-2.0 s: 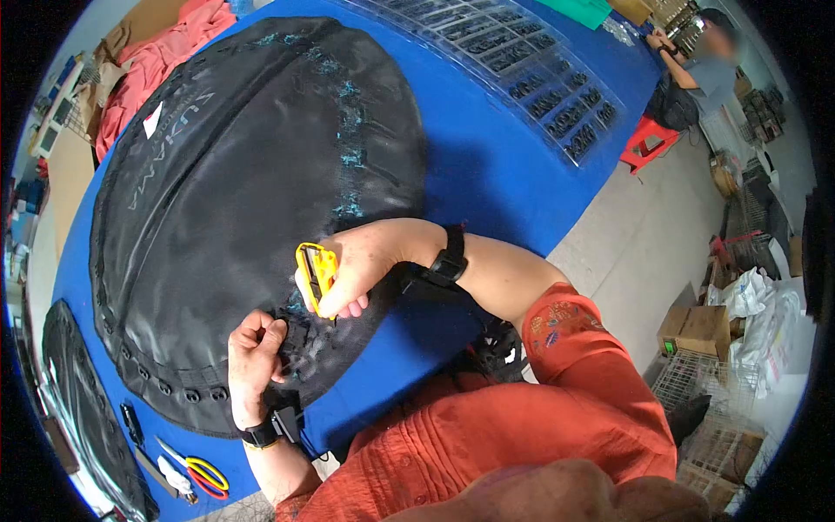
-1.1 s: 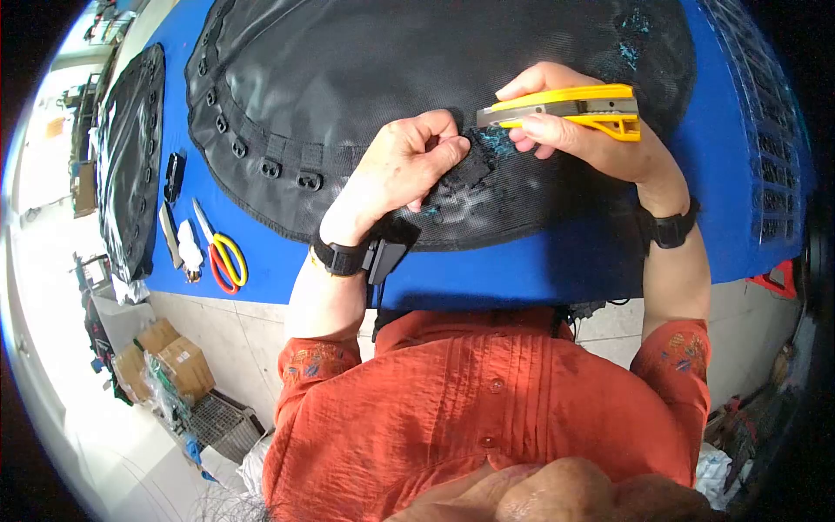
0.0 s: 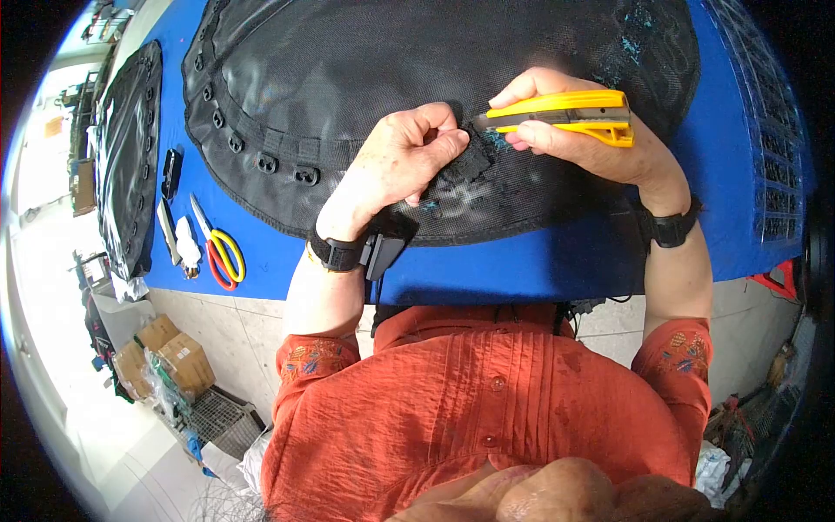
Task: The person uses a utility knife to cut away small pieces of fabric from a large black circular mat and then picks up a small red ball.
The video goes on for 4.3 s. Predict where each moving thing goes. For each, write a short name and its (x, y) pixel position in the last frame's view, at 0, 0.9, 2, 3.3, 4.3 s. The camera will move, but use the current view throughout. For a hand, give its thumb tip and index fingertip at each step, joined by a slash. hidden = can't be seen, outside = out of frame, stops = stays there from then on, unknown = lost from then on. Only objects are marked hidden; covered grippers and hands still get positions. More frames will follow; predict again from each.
right hand: (527, 133)/(502, 115) (538, 150)/(518, 130) (532, 123)/(505, 104) (530, 116)/(502, 101) (528, 126)/(504, 109)

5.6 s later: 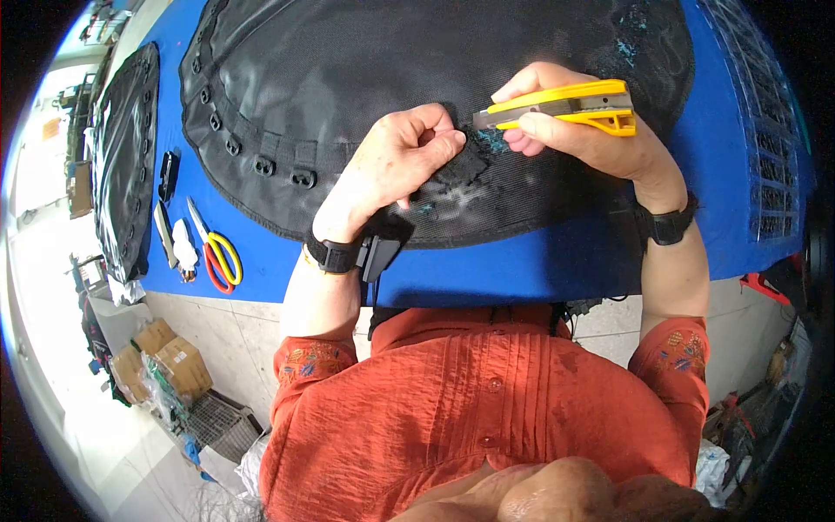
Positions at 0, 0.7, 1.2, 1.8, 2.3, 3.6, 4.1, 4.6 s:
yellow utility knife: (557, 107) (548, 111) (557, 118) (567, 115) (569, 90) (549, 96) (545, 104) (554, 111)
right hand: (527, 122)/(504, 109) (526, 121)/(500, 110) (524, 146)/(508, 129) (535, 140)/(514, 127) (530, 105)/(518, 94) (517, 105)/(501, 94) (517, 117)/(500, 102) (522, 133)/(508, 117)

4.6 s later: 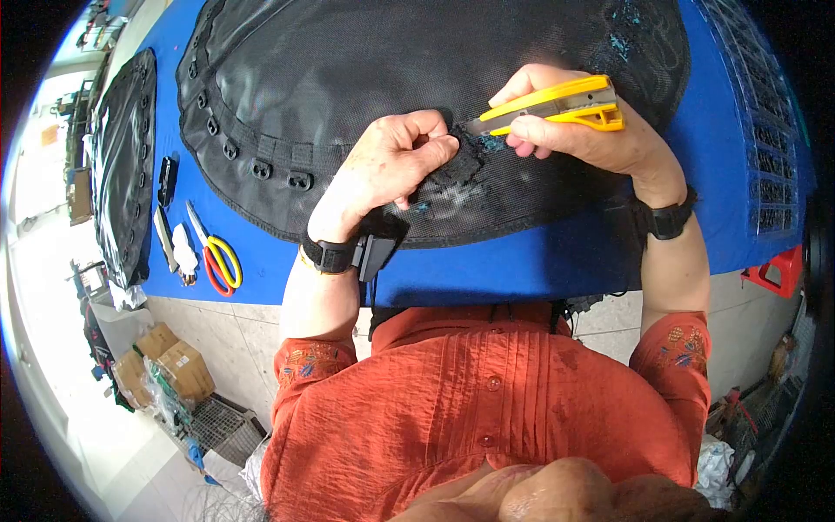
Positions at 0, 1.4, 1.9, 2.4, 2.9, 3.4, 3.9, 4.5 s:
yellow utility knife: (548, 108) (556, 79) (543, 88) (537, 101) (544, 112) (565, 105) (557, 79) (544, 68)
right hand: (516, 131)/(502, 116) (522, 81)/(509, 79) (520, 94)/(504, 89) (515, 114)/(500, 104) (524, 126)/(508, 117) (534, 120)/(527, 121) (531, 88)/(525, 91) (539, 58)/(516, 61)

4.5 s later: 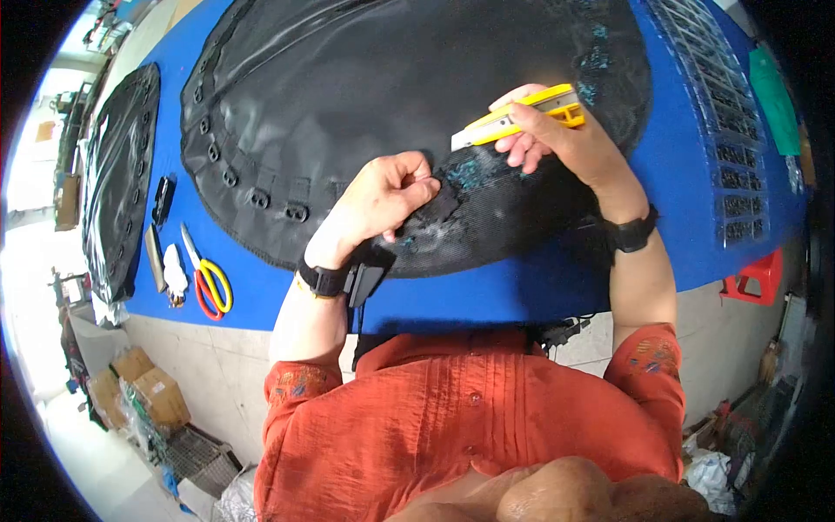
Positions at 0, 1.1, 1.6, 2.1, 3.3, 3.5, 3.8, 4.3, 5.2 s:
yellow utility knife: (517, 117) (504, 148) (520, 152) (517, 126) (504, 122) (502, 122) (501, 124) (500, 126) (509, 128)
right hand: (513, 110)/(493, 111) (492, 150)/(486, 146) (500, 157)/(497, 159) (508, 122)/(505, 135) (532, 113)/(540, 100) (530, 114)/(540, 100) (529, 119)/(542, 104) (527, 121)/(544, 104) (547, 143)/(560, 120)

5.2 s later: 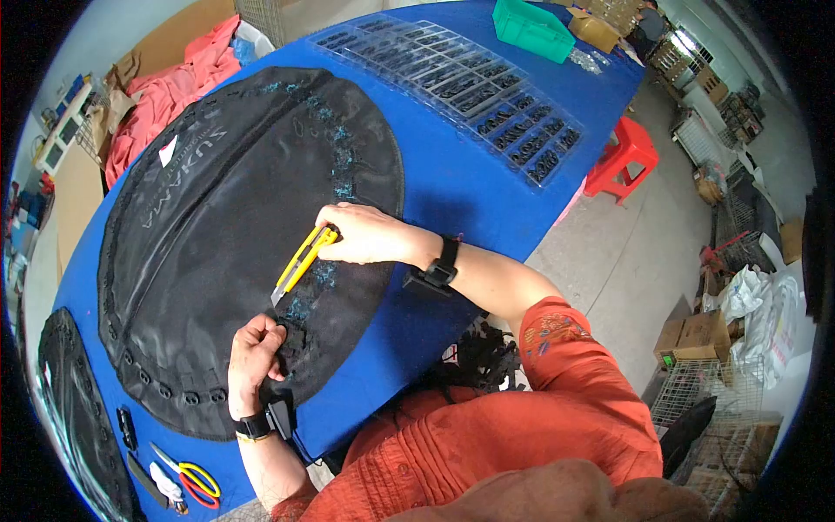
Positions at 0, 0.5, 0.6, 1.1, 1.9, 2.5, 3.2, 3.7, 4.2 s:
left hand: (280, 329)/(278, 341) (281, 328)/(277, 340) (280, 328)/(276, 341) (282, 326)/(278, 337) (282, 325)/(279, 337) (282, 326)/(277, 338) (279, 331)/(276, 338) (278, 358)/(273, 356) (277, 354)/(271, 354)
right hand: (323, 255)/(327, 231) (412, 370)/(407, 369) (436, 391)/(436, 390) (446, 384)/(431, 372) (468, 375)/(462, 370) (494, 405)/(503, 404) (500, 400)/(497, 397) (478, 384)/(457, 368) (475, 392)/(459, 364)

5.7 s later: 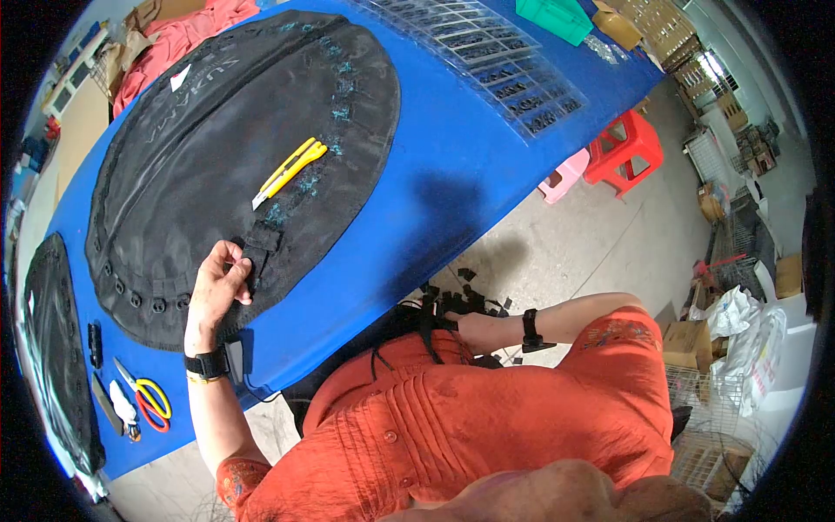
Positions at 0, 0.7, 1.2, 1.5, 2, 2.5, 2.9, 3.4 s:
right hand: (460, 352)/(446, 342) (466, 354)/(448, 345) (454, 356)/(442, 344) (453, 352)/(440, 344) (465, 343)/(469, 340) (472, 348)/(473, 342) (470, 351)/(472, 340) (469, 356)/(474, 347)

